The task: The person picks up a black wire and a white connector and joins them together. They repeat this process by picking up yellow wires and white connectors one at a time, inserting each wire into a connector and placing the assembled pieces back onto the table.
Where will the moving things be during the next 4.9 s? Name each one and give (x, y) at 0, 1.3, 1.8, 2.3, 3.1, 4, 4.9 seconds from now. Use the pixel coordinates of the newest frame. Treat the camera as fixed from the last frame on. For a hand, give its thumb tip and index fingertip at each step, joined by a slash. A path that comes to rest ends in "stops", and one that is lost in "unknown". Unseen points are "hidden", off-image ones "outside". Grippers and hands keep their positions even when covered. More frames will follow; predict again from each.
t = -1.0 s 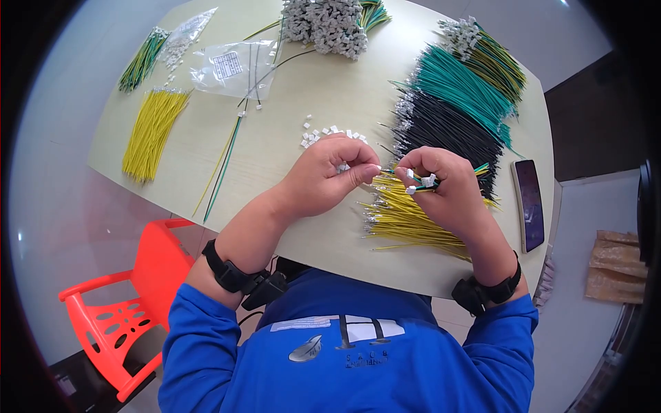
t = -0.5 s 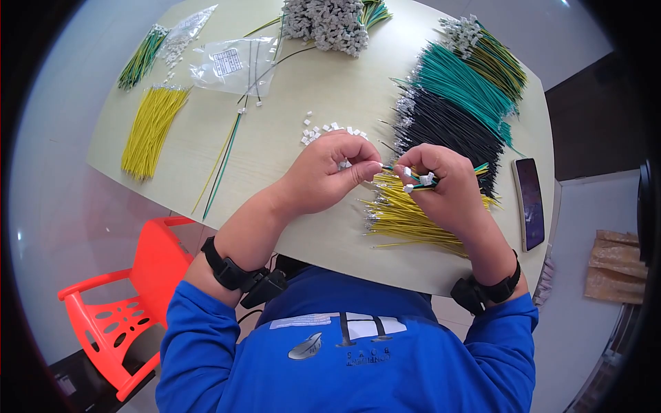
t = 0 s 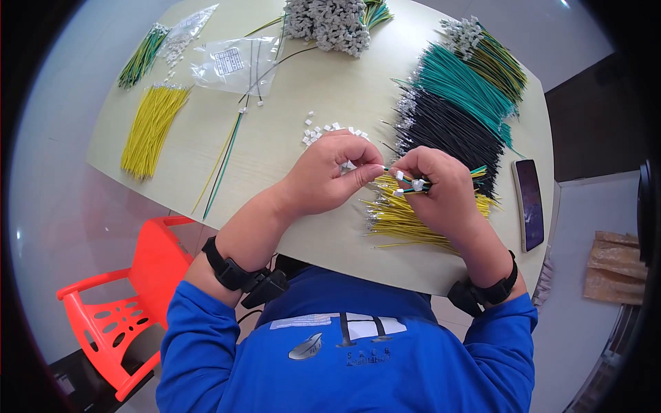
bunch of wires with white connectors: (418, 186) (415, 189) (462, 163) (430, 182) (438, 175) (442, 179) (430, 182)
white connector: (383, 167) (383, 174) (430, 140) (415, 165) (420, 160) (423, 165) (410, 167)
white connector: hidden hidden hidden hidden (364, 139) (370, 145) (377, 156)
left hand: (378, 173)/(376, 169) (377, 178)/(370, 175) (360, 138)/(354, 136) (364, 158)/(360, 154) (360, 141)/(371, 133) (368, 150)/(376, 143) (376, 163)/(381, 151)
right hand: (412, 185)/(403, 171) (410, 187)/(399, 173) (445, 161)/(438, 146) (430, 188)/(423, 174) (433, 178)/(424, 161) (418, 173)/(412, 162) (412, 176)/(407, 163)

